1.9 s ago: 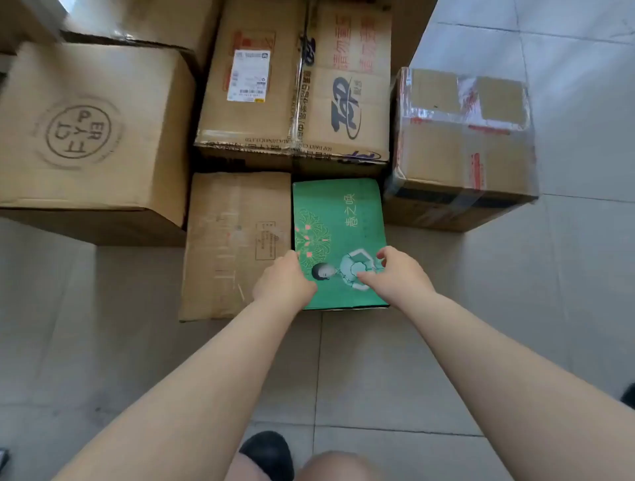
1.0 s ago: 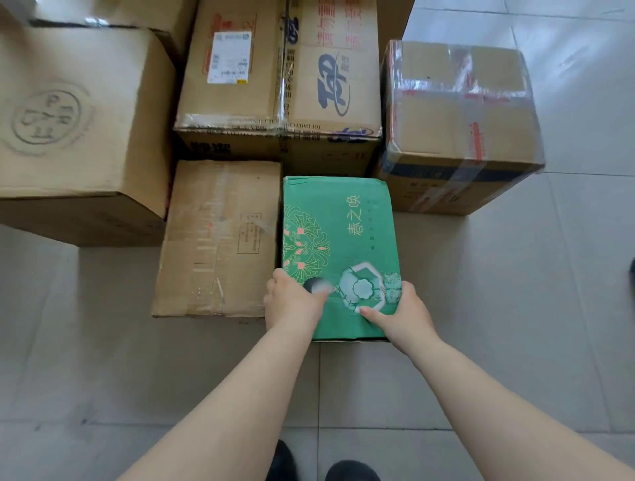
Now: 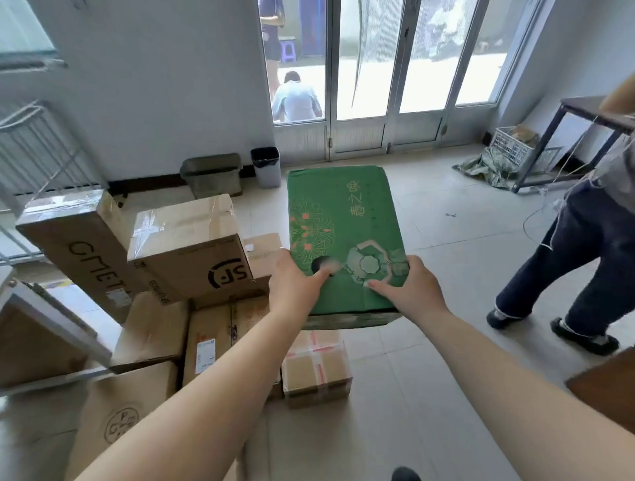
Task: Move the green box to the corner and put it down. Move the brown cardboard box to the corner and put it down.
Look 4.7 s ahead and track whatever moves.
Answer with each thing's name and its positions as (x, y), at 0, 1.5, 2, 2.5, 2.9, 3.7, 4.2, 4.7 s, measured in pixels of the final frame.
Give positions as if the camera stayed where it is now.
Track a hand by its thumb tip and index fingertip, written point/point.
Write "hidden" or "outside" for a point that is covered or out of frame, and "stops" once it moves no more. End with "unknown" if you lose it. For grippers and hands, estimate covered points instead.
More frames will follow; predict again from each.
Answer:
green printed box: (345, 243) (253, 104) (190, 97) (133, 100) (106, 124) (117, 191) (76, 128) hidden
left hand: (328, 262)/(297, 255) (249, 99)/(234, 105) (183, 89)/(172, 92) (126, 96)/(117, 100) (93, 122)/(88, 125) (109, 191)/(102, 191) (65, 140)/(63, 142) (57, 103)/(49, 108)
right hand: (367, 281)/(394, 262) (266, 95)/(273, 93) (198, 88)/(204, 89) (139, 95)/(147, 98) (110, 123)/(120, 125) (120, 192)/(129, 193) (75, 135)/(74, 136) (51, 101)/(37, 105)

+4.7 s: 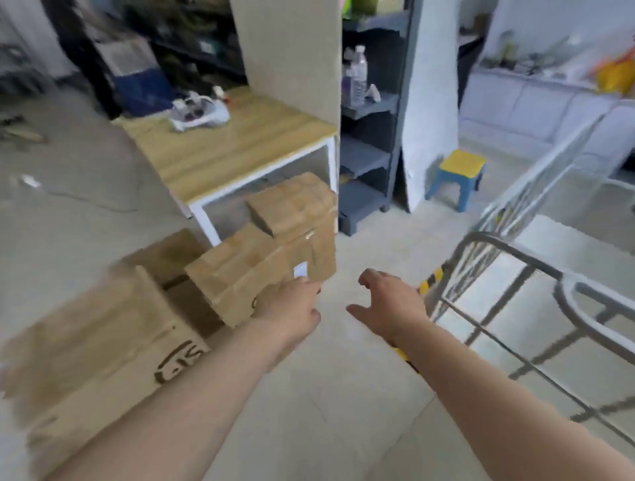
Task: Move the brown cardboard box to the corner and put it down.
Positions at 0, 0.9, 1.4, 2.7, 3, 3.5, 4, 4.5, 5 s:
small brown cardboard box with clear tape: hidden (124, 273) (124, 273) (124, 273) (124, 273) (124, 273) (125, 271) (33, 213) outside
left hand: (318, 302)/(320, 286) outside outside outside outside/(2, 211) (93, 253)/(104, 250) (123, 263)/(129, 260) (42, 197)/(55, 196) outside
right hand: (345, 300)/(358, 276) outside outside outside outside/(5, 236) (96, 264)/(103, 276) (124, 279)/(128, 295) (21, 227)/(15, 247) outside

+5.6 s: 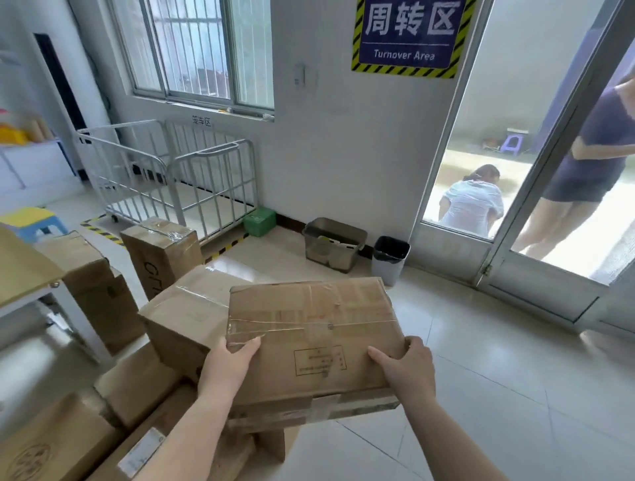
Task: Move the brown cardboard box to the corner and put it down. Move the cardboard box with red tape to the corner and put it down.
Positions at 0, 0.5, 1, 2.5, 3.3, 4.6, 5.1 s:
small brown cardboard box with clear tape: (316, 347) (355, 235) (334, 194) (261, 166) (256, 202) hidden hidden
left hand: (259, 334)/(242, 340) (322, 226)/(310, 235) (314, 189)/(302, 200) (255, 166)/(249, 170) (254, 207)/(247, 209) (193, 163)/(185, 167) (213, 183)/(210, 190)
right hand: (370, 346)/(399, 341) (387, 229)/(402, 227) (353, 187)/(361, 186) (271, 165)/(278, 166) (264, 201)/(268, 196) (191, 157)/(182, 160) (199, 182)/(192, 188)

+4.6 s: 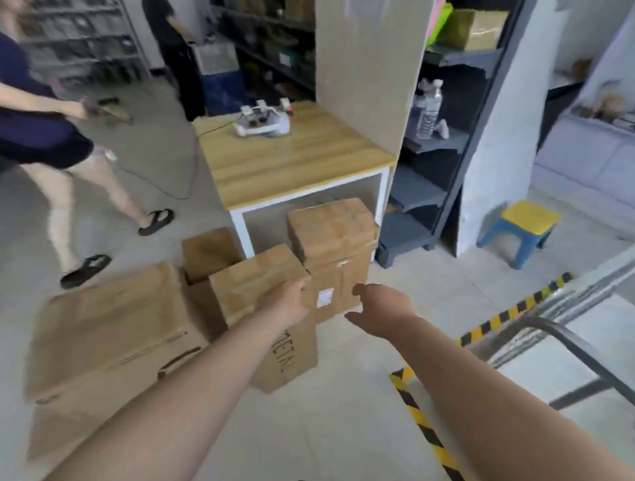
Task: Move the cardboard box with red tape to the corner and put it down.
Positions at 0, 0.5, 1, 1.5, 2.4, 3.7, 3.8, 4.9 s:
left hand: (311, 306)/(309, 291) (149, 313)/(137, 304) outside outside outside outside outside (48, 317)/(40, 317)
right hand: (345, 308)/(350, 289) (185, 292)/(182, 282) (37, 390)/(29, 379) outside outside outside outside (81, 309)/(101, 307)

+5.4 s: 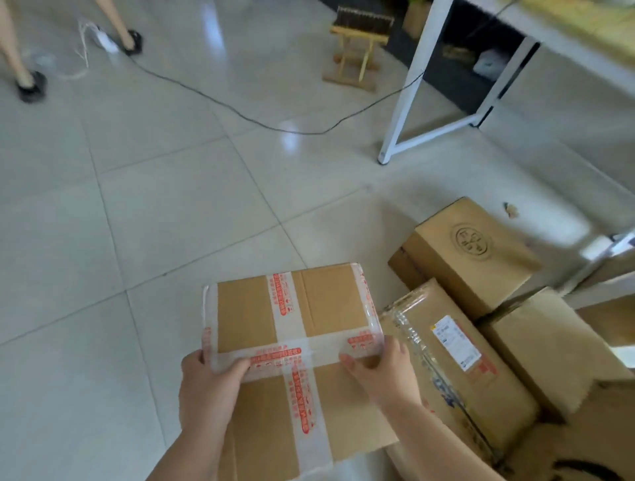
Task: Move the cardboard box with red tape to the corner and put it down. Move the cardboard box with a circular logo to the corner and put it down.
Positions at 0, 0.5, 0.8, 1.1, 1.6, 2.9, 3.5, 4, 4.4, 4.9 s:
cardboard box with red-printed tape: (298, 367) outside hidden hidden hidden hidden outside outside outside outside

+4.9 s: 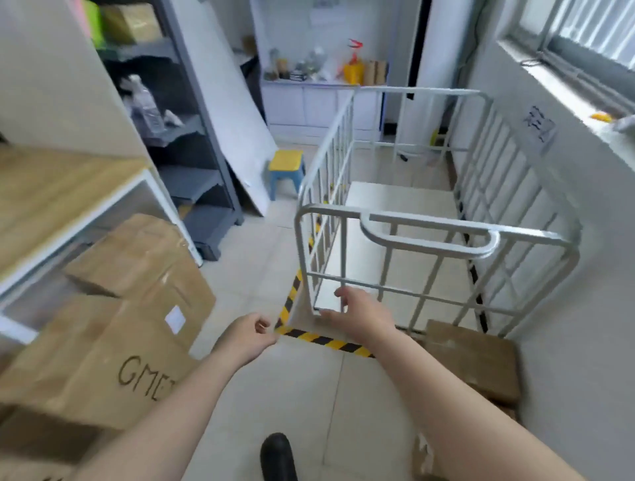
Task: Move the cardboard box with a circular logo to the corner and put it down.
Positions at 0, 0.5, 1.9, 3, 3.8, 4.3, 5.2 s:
left hand: (276, 339)/(269, 329) outside unknown
right hand: (320, 306)/(334, 290) outside unknown

